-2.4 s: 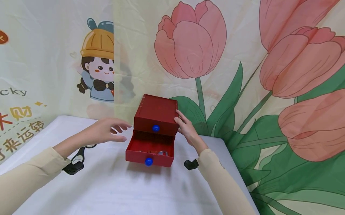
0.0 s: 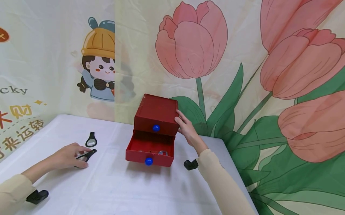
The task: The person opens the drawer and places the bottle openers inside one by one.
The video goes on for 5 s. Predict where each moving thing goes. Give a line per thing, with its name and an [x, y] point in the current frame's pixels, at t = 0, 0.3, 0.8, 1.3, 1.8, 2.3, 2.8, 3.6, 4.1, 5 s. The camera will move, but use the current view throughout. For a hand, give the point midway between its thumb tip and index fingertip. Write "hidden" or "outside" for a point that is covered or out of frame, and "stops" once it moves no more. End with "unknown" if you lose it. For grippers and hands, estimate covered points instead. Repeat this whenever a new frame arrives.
red middle drawer with blue knob: [150, 153] [150, 153] [150, 153] [150, 153] [150, 153] [150, 153] [151, 153] [153, 145] [154, 140] [154, 138]
left hand: [86, 159] [89, 161] [88, 161] [106, 161] [129, 170] [146, 164] [149, 160] [151, 150] [152, 143] [152, 140]

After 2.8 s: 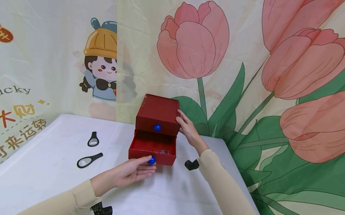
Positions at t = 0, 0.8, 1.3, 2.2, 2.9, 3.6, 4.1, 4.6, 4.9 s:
red middle drawer with blue knob: [153, 152] [154, 145] [155, 140] stops
left hand: [150, 160] [152, 149] [153, 142] [154, 140] [147, 152] [151, 151] [152, 151] [152, 156] [151, 160]

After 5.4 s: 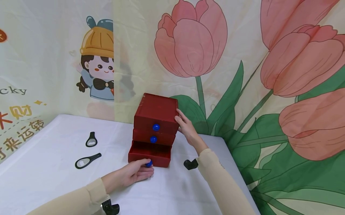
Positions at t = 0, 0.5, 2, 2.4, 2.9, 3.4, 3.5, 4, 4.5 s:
black bottle opener: [87, 161] [87, 161] [87, 161] [87, 161] [89, 160] [89, 159] [89, 159] [92, 158] [100, 151]
left hand: [148, 163] [148, 166] [111, 168] [94, 155] [88, 157] [88, 161] [88, 161] [89, 160] [99, 155]

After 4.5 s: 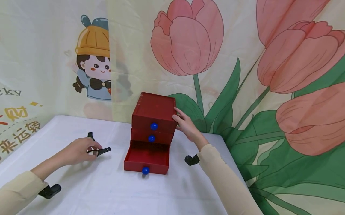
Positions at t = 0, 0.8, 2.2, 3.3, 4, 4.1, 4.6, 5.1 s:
black bottle opener: [98, 152] [128, 148] [157, 159] [151, 162] stops
left hand: [97, 155] [127, 152] [155, 161] [140, 152] [111, 138] [106, 136] [92, 134] [87, 137]

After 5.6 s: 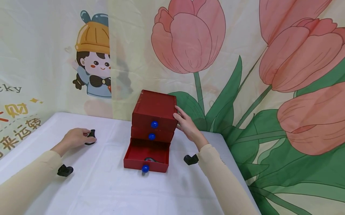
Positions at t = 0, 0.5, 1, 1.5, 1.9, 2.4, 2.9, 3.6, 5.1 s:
black bottle opener: [91, 137] [94, 138] [98, 140] [104, 140] [111, 140] [124, 143] [135, 148] [139, 154] [138, 158]
left hand: [89, 137] [94, 139] [96, 142] [103, 142] [112, 142] [125, 146] [135, 151] [139, 156] [126, 147]

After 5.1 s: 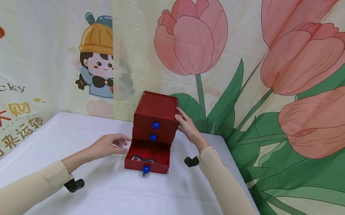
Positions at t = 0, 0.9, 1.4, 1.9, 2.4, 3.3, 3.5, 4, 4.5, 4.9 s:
red bottom drawer with blue knob: [147, 162] [147, 162] [147, 162] [147, 162] [148, 162] [148, 158] [149, 156] [150, 152] [151, 150] [151, 147]
left hand: [127, 147] [120, 170] [131, 171] [140, 169] [145, 169] [147, 164] [147, 162] [149, 157] [149, 153] [150, 150]

